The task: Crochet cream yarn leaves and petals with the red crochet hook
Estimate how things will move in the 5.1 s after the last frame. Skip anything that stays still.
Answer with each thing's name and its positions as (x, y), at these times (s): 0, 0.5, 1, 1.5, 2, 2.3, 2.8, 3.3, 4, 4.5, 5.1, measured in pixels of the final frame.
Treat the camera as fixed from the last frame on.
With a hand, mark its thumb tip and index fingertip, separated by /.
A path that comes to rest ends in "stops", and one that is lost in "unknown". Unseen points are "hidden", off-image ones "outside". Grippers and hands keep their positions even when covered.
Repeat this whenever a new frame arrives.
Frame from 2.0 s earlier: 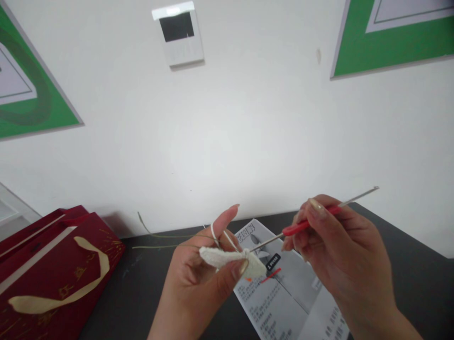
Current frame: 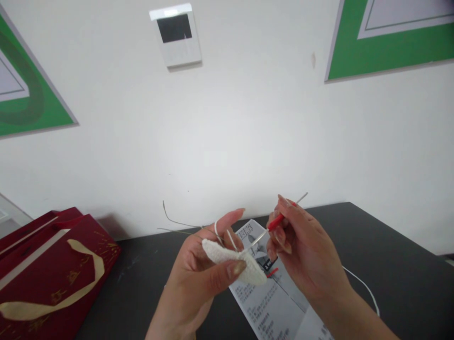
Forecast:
red crochet hook: (279, 219) (270, 227) (271, 228) (277, 226) (269, 228) (268, 229) (269, 241) (272, 239) (275, 240) (274, 240) (272, 233)
cream crocheted petal with wire: (233, 260) (223, 242) (234, 252) (231, 256) (226, 253) (221, 255) (218, 258) (219, 258) (223, 261) (223, 259) (224, 255)
left hand: (245, 259)/(239, 215) (232, 234)/(211, 201) (243, 240)/(199, 205) (244, 241)/(196, 205) (239, 237)/(196, 202) (234, 236)/(192, 204) (232, 235)/(191, 204) (233, 237)/(193, 204) (239, 243)/(197, 206) (238, 242)/(201, 206) (237, 240)/(200, 205)
right hand: (276, 198)/(276, 221) (275, 220)/(271, 217) (270, 222)/(270, 222) (265, 230)/(271, 224) (256, 237)/(263, 226) (258, 243)/(263, 228) (253, 252)/(258, 234) (253, 249)/(255, 232) (252, 251)/(259, 237) (252, 250)/(258, 236) (260, 239)/(258, 230)

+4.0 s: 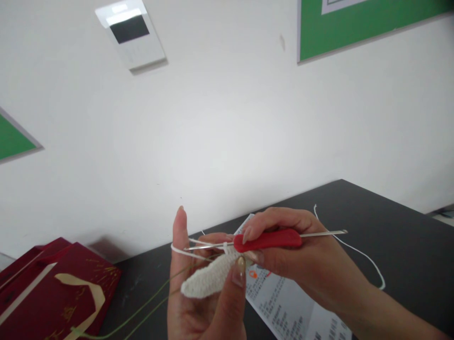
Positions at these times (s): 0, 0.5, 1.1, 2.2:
red crochet hook: (267, 241) (266, 240) (262, 234) (257, 225)
cream crocheted petal with wire: (216, 274) (215, 271) (216, 267) (216, 263)
right hand: (245, 257)/(249, 241) (246, 255)/(248, 240) (250, 243)/(247, 233) (255, 226)/(253, 223)

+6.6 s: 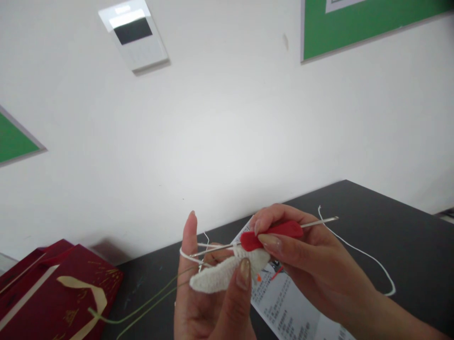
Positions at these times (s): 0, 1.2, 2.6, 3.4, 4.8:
red crochet hook: (271, 234) (270, 224) (261, 227) (258, 225) (265, 246)
cream crocheted petal with wire: hidden (227, 264) (219, 257) (212, 257) (216, 250)
right hand: (262, 238)/(262, 231) (265, 225)/(267, 221) (259, 222)/(253, 219) (261, 218)/(252, 217) (273, 254)/(265, 248)

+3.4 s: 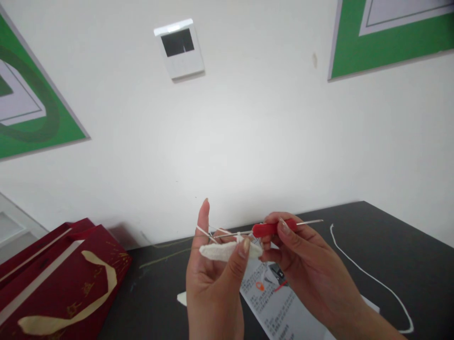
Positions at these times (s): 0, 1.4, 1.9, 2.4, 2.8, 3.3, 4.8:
red crochet hook: (274, 228) (282, 245) (277, 222) (272, 223) (268, 221) (269, 221) (264, 223)
cream crocheted petal with wire: (229, 250) (233, 245) (231, 243) (229, 240) stops
left hand: (240, 233)/(205, 205) (248, 238)/(201, 203) (252, 242)/(201, 199) (250, 240)/(204, 194) (246, 235)/(205, 191) (245, 235)/(205, 191) (251, 238)/(208, 191)
right hand: (277, 222)/(269, 220) (288, 254)/(284, 246) (279, 217)/(274, 218) (273, 214)/(271, 215) (268, 214)/(267, 214) (270, 212)/(267, 214) (268, 213)/(262, 216)

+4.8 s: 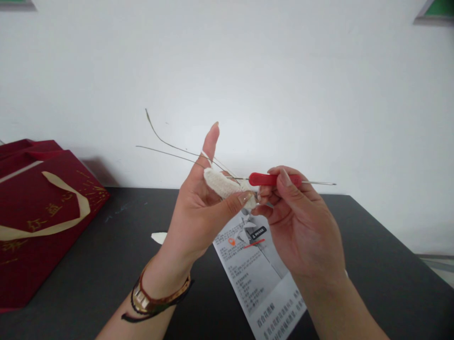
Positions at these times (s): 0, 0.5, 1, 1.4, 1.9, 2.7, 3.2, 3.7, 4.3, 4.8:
left hand: (257, 191)/(214, 127) (262, 190)/(219, 128) (257, 189)/(213, 127) (256, 192)/(212, 128) (256, 191)/(212, 127) (254, 189)/(220, 131) (244, 171)/(240, 146) (248, 182)/(233, 143) (250, 184)/(220, 134) (249, 180)/(219, 135)
right hand: (282, 171)/(275, 172) (283, 172)/(277, 171) (281, 169)/(276, 169) (281, 170)/(278, 171) (283, 170)/(278, 169) (271, 175)/(272, 170) (267, 179)/(269, 175) (268, 177)/(268, 175) (265, 177)/(264, 176) (264, 177)/(265, 175)

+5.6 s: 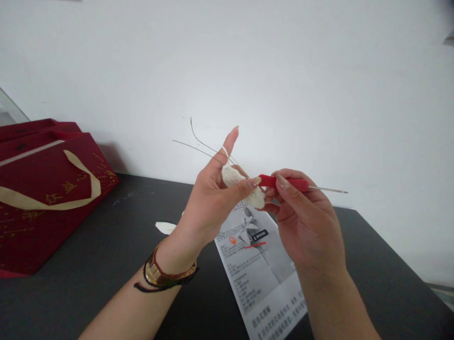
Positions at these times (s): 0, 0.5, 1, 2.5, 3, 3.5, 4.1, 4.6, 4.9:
red crochet hook: (282, 183) (282, 183) (282, 183) (284, 185) (290, 182) (300, 177) (306, 176) (312, 173) (312, 173)
cream crocheted petal with wire: (243, 186) (242, 186) (242, 186) (242, 188) (247, 185) (251, 190) (251, 194) stops
left hand: (263, 178)/(234, 131) (262, 176)/(233, 130) (261, 178)/(233, 130) (263, 178)/(235, 131) (266, 181)/(234, 137) (276, 190)/(226, 143) (273, 192)/(221, 149) (273, 193)/(221, 151) (268, 192)/(223, 148)
right hand: (278, 178)/(279, 176) (277, 177)/(278, 175) (278, 177)/(279, 175) (274, 179)/(275, 177) (284, 172)/(279, 175) (298, 167)/(290, 172) (302, 163)/(290, 173) (307, 162)/(298, 170) (308, 162)/(297, 170)

